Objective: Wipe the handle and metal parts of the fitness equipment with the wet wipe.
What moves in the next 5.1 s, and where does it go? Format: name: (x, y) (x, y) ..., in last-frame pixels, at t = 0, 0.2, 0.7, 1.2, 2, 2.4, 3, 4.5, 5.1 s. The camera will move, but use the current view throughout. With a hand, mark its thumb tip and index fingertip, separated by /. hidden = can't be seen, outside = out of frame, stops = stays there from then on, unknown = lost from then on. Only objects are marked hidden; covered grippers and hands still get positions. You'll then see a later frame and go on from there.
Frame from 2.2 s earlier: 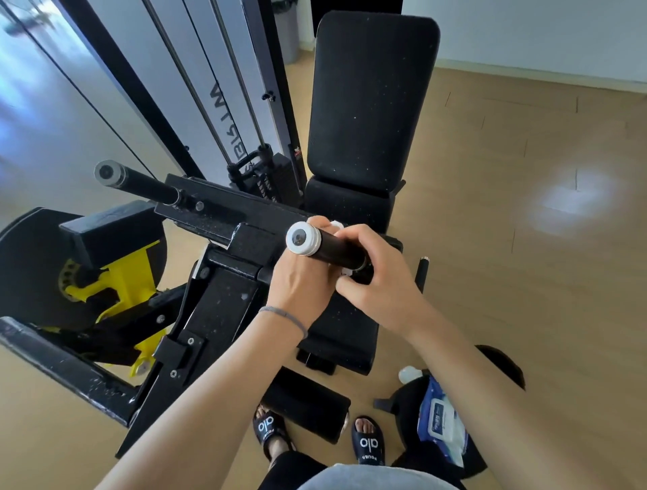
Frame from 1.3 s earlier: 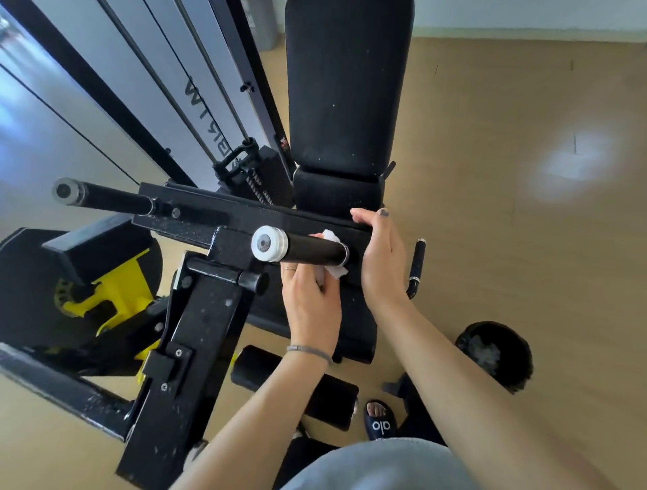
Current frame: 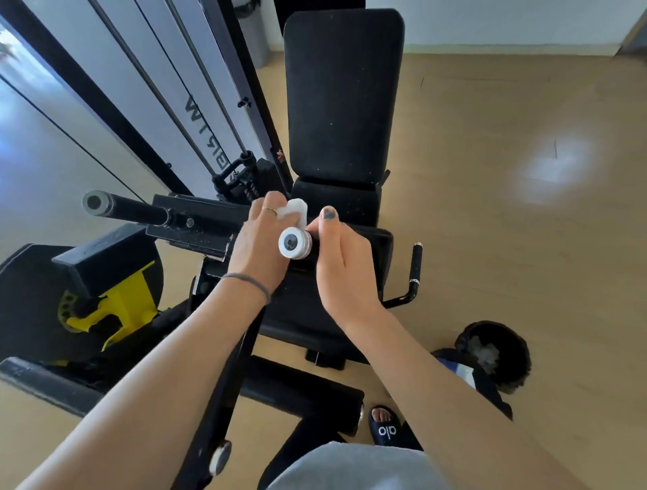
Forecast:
white wet wipe: (294, 211) (296, 226) (301, 263) (264, 259) (263, 268) (243, 280) (226, 289) (260, 295) (249, 350)
left hand: (285, 236)/(293, 215) (320, 245)/(317, 228) (289, 248)/(289, 257) (241, 252)/(257, 262) (247, 265)/(261, 266) (225, 296)/(229, 302) (216, 315)/(223, 300) (248, 335)/(256, 320) (233, 398)/(234, 382)
right hand: (330, 210)/(311, 252) (314, 201)/(285, 241) (304, 199)/(278, 246) (304, 200)/(279, 245) (298, 196)/(274, 240) (297, 201)/(278, 242) (301, 199)/(288, 240) stops

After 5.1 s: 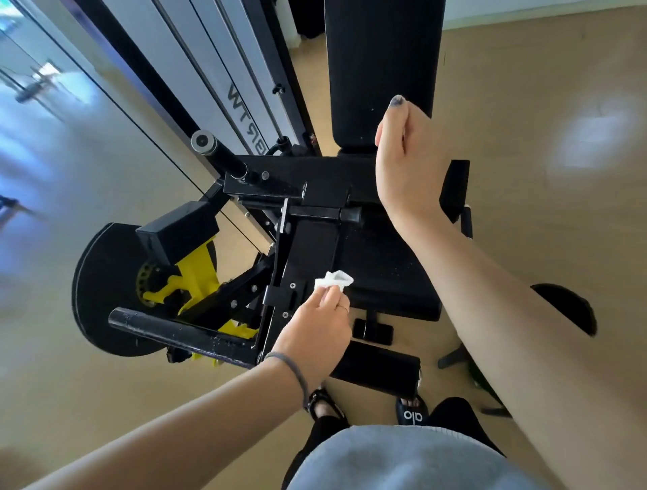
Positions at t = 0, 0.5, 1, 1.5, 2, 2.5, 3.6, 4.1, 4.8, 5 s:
white wet wipe: (335, 281) (313, 278) (306, 269) (313, 283) (304, 324) (299, 331) (267, 364) (259, 341) (259, 342) (246, 349)
left hand: (327, 322)/(323, 312) (300, 300)/(308, 286) (305, 295)/(309, 287) (310, 315)/(317, 300) (294, 325)/(295, 319) (294, 326)/(289, 325) (261, 367)/(256, 372) (246, 364)/(250, 356) (240, 365)/(244, 341) (238, 358)/(240, 337)
right hand: (401, 100)/(386, 144) (401, 102)/(388, 148) (399, 104)/(383, 146) (315, 216)/(315, 187) (307, 258)/(317, 225) (303, 300)/(304, 272) (326, 334)/(309, 332) (271, 341)/(311, 307) (277, 335)/(312, 308) (279, 336)/(313, 307)

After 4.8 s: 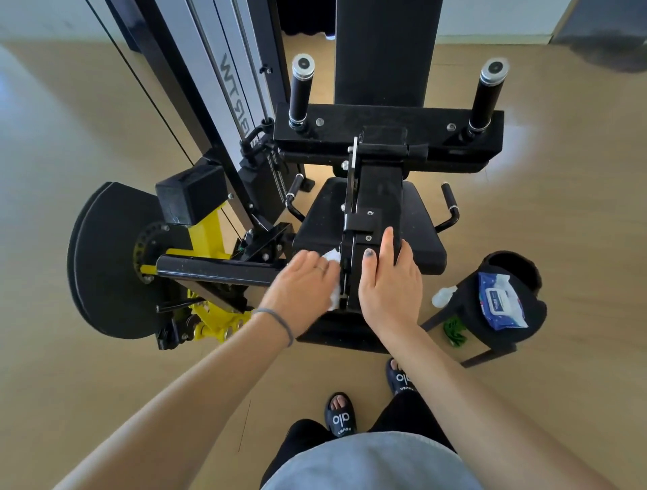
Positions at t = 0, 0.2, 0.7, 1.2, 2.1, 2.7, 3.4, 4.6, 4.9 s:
white wet wipe: (334, 273) (323, 280) (320, 281) (279, 275) (210, 264) (199, 268) (256, 269) (306, 70) (311, 113)
left hand: (316, 297)/(318, 273) (317, 287)/(314, 269) (311, 293)/(315, 278) (318, 291)/(321, 270) (193, 275)/(198, 261) (200, 269)/(200, 253) (255, 283)/(253, 256) (320, 85)/(311, 79) (319, 109)/(311, 99)
right hand: (372, 251)/(391, 232) (373, 252)/(392, 231) (370, 251)/(391, 230) (368, 255)/(392, 231) (273, 249)/(283, 282) (279, 244)/(276, 279) (279, 238)/(283, 277) (322, 27)/(308, 33) (333, 54)/(310, 64)

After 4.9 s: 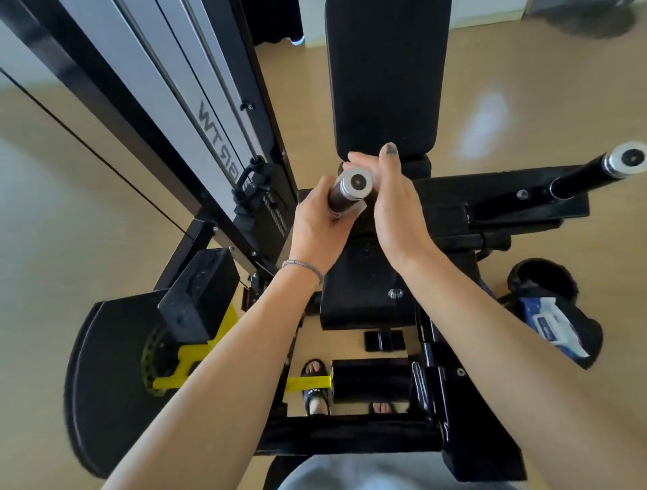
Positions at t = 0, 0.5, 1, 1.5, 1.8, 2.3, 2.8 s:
white wet wipe: (350, 209) (345, 203) (337, 203) (324, 188) (312, 218) (387, 207) (377, 212)
left hand: (360, 204)/(348, 191) (358, 208)/(342, 199) (351, 212)/(331, 200) (317, 193)/(325, 179) (314, 225)/(312, 221) (381, 248)/(389, 218) (341, 254)/(374, 218)
right hand: (385, 151)/(346, 156) (403, 171)/(392, 192) (403, 173)/(388, 187) (403, 168)/(388, 191) (401, 171)/(387, 191) (428, 165)/(412, 187) (428, 187)/(425, 182)

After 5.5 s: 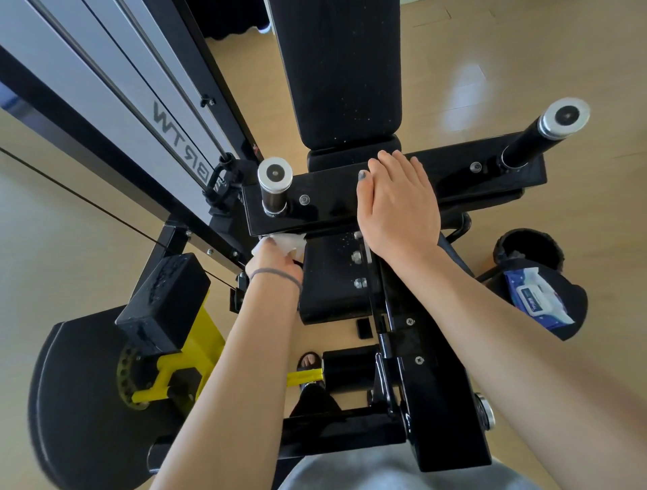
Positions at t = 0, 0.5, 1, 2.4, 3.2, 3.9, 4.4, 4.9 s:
white wet wipe: hidden (313, 236) (283, 241) (519, 218) (493, 209) (446, 225) (529, 207) (506, 204)
right hand: (371, 170)/(378, 160) (368, 171)/(376, 160) (371, 171)/(377, 160) (545, 212)/(533, 210) (482, 216)/(492, 200) (455, 221)/(436, 217) (541, 200)/(533, 199) (516, 193)/(513, 190)

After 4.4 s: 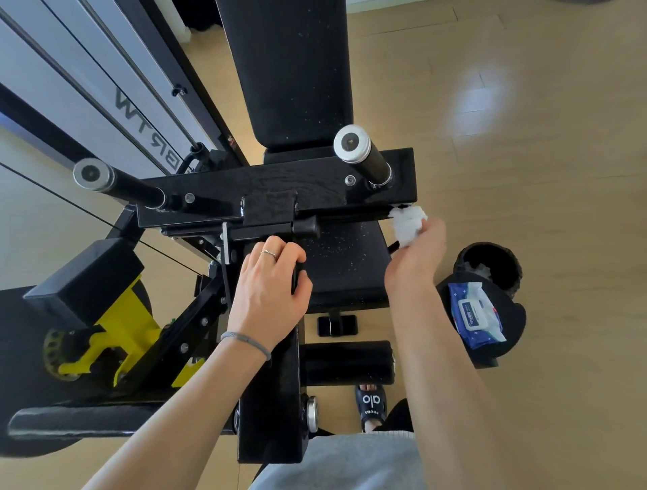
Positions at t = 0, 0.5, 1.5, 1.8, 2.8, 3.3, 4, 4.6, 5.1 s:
white wet wipe: (407, 223) (388, 218) (328, 221) (338, 230) (36, 411) (95, 371) (147, 336) (191, 296) (177, 308)
left hand: (299, 271)/(299, 261) (300, 270)/(299, 260) (288, 259)/(289, 256) (242, 250)/(247, 246) (27, 361)/(60, 369) (52, 354)/(86, 363) (126, 347)/(144, 349) (157, 337)/(164, 343) (162, 322)/(167, 328)
right hand: (419, 218)/(410, 216) (401, 208)/(392, 206) (356, 212)/(308, 221) (372, 211)/(334, 213) (23, 453)/(50, 403) unknown

